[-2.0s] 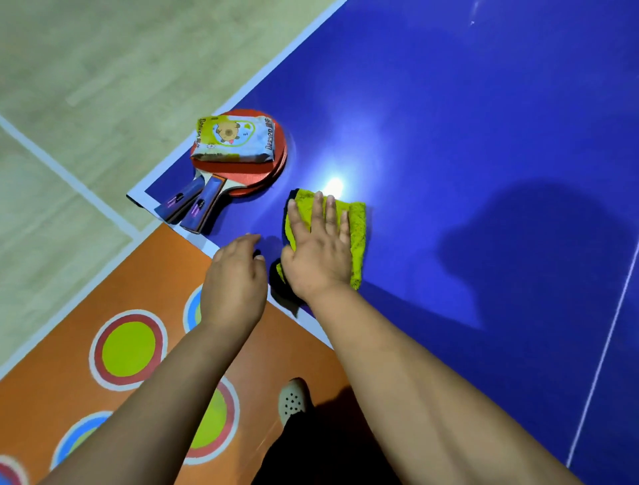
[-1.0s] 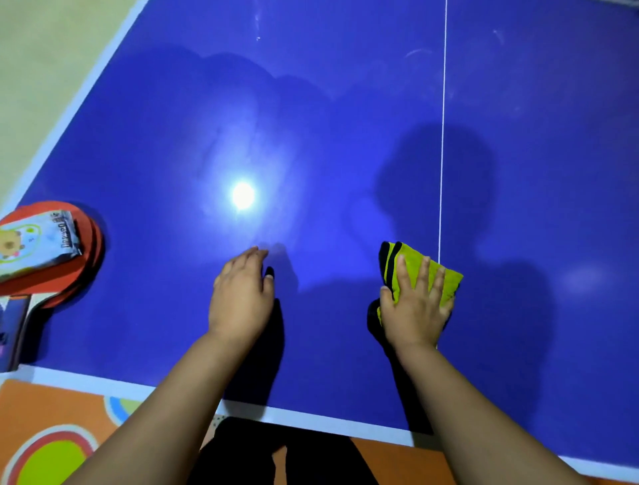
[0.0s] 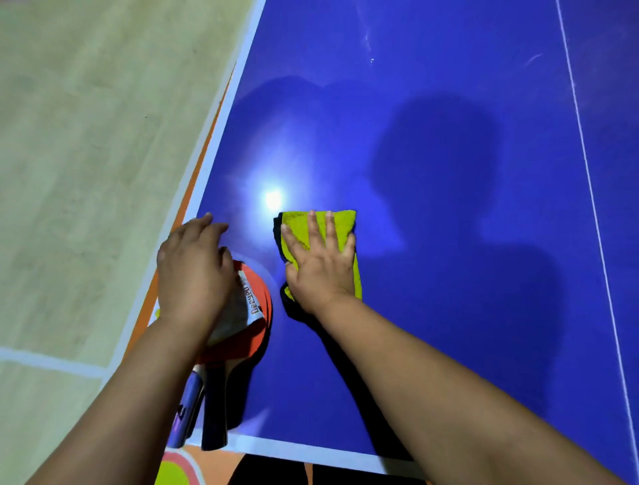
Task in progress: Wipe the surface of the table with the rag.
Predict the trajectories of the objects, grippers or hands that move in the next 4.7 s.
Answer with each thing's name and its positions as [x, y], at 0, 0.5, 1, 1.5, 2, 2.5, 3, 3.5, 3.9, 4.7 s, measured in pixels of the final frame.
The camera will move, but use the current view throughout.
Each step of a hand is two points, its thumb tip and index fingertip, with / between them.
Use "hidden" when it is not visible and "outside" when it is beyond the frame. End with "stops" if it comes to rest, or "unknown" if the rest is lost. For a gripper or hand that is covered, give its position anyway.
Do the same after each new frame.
yellow-green rag with black trim: [319, 254] [455, 253] [582, 252] [406, 201] [235, 186] [411, 172] [580, 186] [405, 141] [257, 127] [424, 120]
left hand: [219, 250]/[222, 225] [364, 242]/[364, 225] [446, 224]/[442, 209] [279, 185]/[280, 167] [180, 198]/[178, 182] [323, 171]/[323, 159] [443, 174]/[440, 164] [294, 150]/[293, 139] [189, 157]/[191, 146] [377, 148]/[376, 138]
right hand: [290, 261]/[286, 222] [438, 262]/[435, 224] [545, 246]/[567, 218] [371, 199]/[387, 165] [212, 201]/[201, 162] [397, 184]/[394, 146] [553, 188]/[569, 161] [380, 140]/[392, 109] [231, 127]/[235, 95] [410, 121]/[412, 93]

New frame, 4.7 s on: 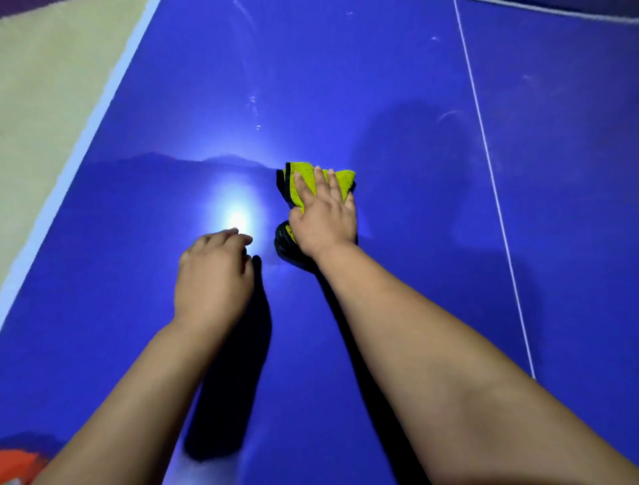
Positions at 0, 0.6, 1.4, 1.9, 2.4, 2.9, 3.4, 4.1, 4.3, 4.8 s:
yellow-green rag with black trim: [316, 202] [546, 240] [558, 386] [602, 298] outside outside outside [592, 433] outside outside
left hand: [242, 256]/[245, 239] [494, 283]/[490, 268] [539, 469]/[530, 440] [634, 368]/[618, 344] outside outside outside/[620, 408] outside/[565, 475] outside/[630, 468] outside
right hand: [298, 205]/[300, 170] [530, 243]/[534, 209] [537, 399]/[529, 347] [603, 303]/[589, 265] outside outside outside [585, 465]/[565, 413] outside/[632, 401] outside

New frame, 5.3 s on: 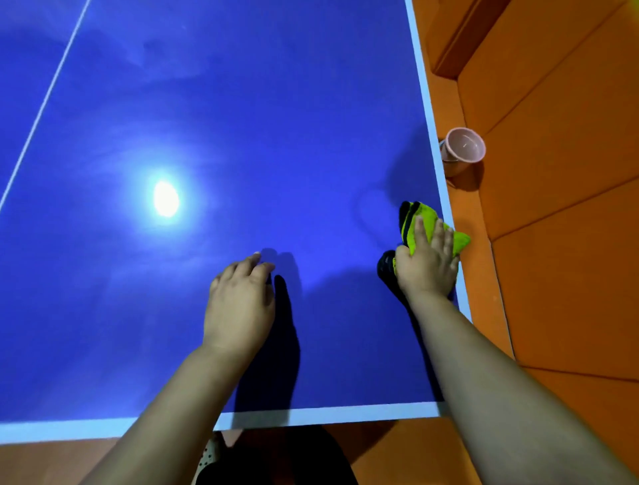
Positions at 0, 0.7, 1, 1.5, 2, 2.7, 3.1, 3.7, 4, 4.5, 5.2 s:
yellow-green rag with black trim: [429, 243] [84, 262] outside [104, 346] [392, 304] [240, 355] outside [200, 414] [382, 403] [517, 366] [571, 157]
left hand: [257, 285]/[258, 268] outside outside outside [273, 421]/[273, 392] outside outside outside/[98, 469] [329, 452]/[329, 418] [493, 386]/[483, 358] [501, 153]/[485, 139]
right hand: [402, 249]/[420, 217] [45, 278]/[55, 229] outside [74, 365]/[62, 311] [376, 319]/[380, 275] [207, 370]/[225, 318] outside [196, 445]/[162, 390] [390, 436]/[367, 381] [529, 384]/[491, 348] [575, 172]/[548, 136]

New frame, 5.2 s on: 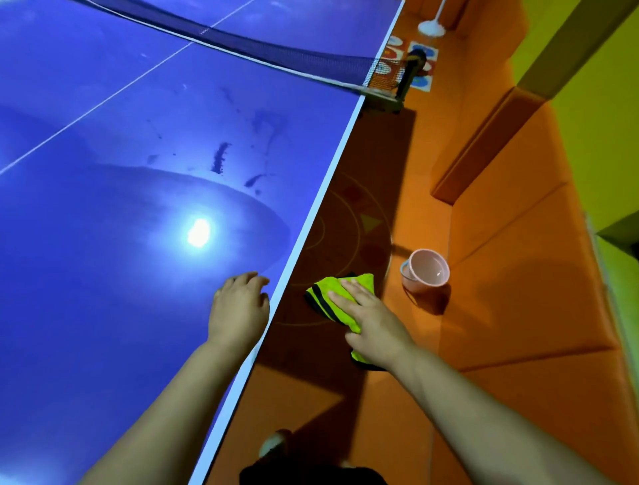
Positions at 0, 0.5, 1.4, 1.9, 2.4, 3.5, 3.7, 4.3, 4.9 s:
yellow-green rag with black trim: [345, 311] [256, 291] [266, 227] [315, 136] [337, 98] [262, 195] [252, 193] [281, 114] [300, 73]
left hand: [256, 289]/[261, 274] [207, 327]/[200, 317] [237, 226]/[230, 220] [303, 142]/[296, 135] [318, 120]/[313, 116] [261, 223]/[248, 221] [263, 218]/[249, 217] [274, 133]/[265, 131] [278, 100]/[272, 96]
right hand: [348, 327]/[326, 286] [272, 304]/[235, 290] [274, 238]/[248, 222] [317, 145]/[300, 129] [336, 102]/[324, 90] [263, 206]/[239, 203] [257, 198]/[233, 201] [281, 117]/[262, 113] [299, 78]/[287, 69]

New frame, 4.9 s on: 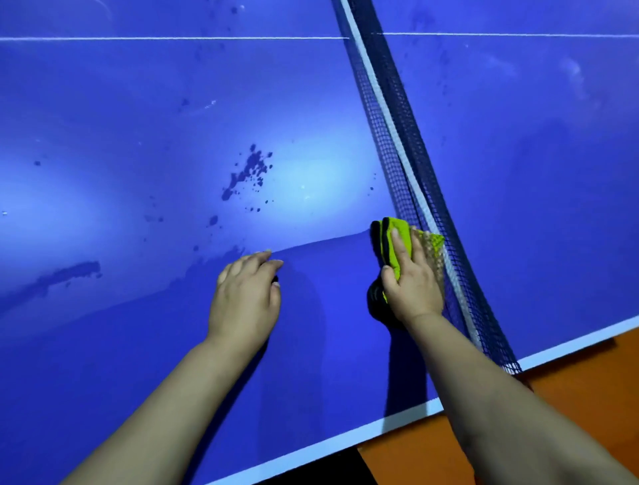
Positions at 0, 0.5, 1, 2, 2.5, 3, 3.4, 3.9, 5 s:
yellow-green rag with black trim: [405, 260] [259, 268] outside [316, 193] [374, 176] [105, 180] outside [87, 153] [284, 107]
left hand: [268, 289]/[274, 270] [59, 333]/[75, 308] outside [203, 236]/[209, 221] [200, 219]/[208, 206] outside outside outside [128, 153]/[129, 136]
right hand: [388, 267]/[396, 230] [222, 272]/[239, 227] outside [302, 200]/[300, 163] [345, 177]/[362, 148] [75, 192]/[71, 145] outside [78, 164]/[58, 123] [260, 110]/[275, 77]

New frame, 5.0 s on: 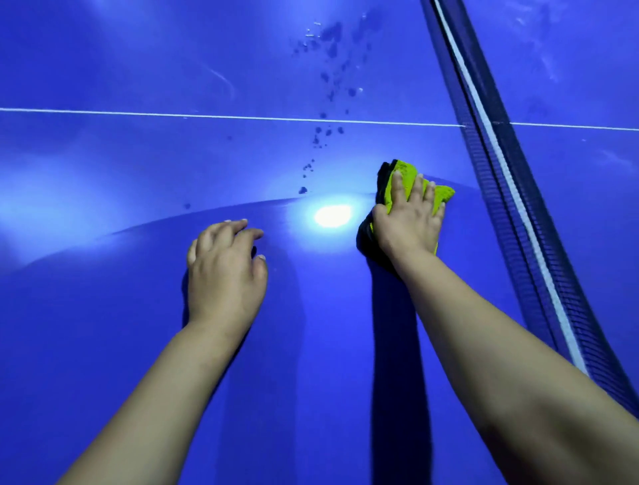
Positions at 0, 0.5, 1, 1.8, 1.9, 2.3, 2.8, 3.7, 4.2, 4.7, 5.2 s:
yellow-green rag with black trim: [410, 205] [162, 197] [55, 210] [470, 172] [474, 167] [396, 119] [154, 92] [41, 227] [363, 153] [470, 156] [526, 347]
left hand: [253, 257]/[254, 236] outside outside [357, 193]/[360, 176] [356, 189]/[359, 172] [236, 174]/[235, 156] [11, 199]/[6, 178] outside [273, 189]/[270, 170] [382, 224]/[382, 207] [417, 365]/[422, 340]
right hand: [385, 206]/[402, 172] [117, 210]/[118, 158] [27, 226]/outside [456, 175]/[461, 143] [460, 164]/[469, 134] [367, 121]/[382, 93] [123, 101]/[126, 61] [65, 253]/[13, 244] [368, 172]/[341, 144] [454, 166]/[466, 134] [498, 354]/[517, 310]

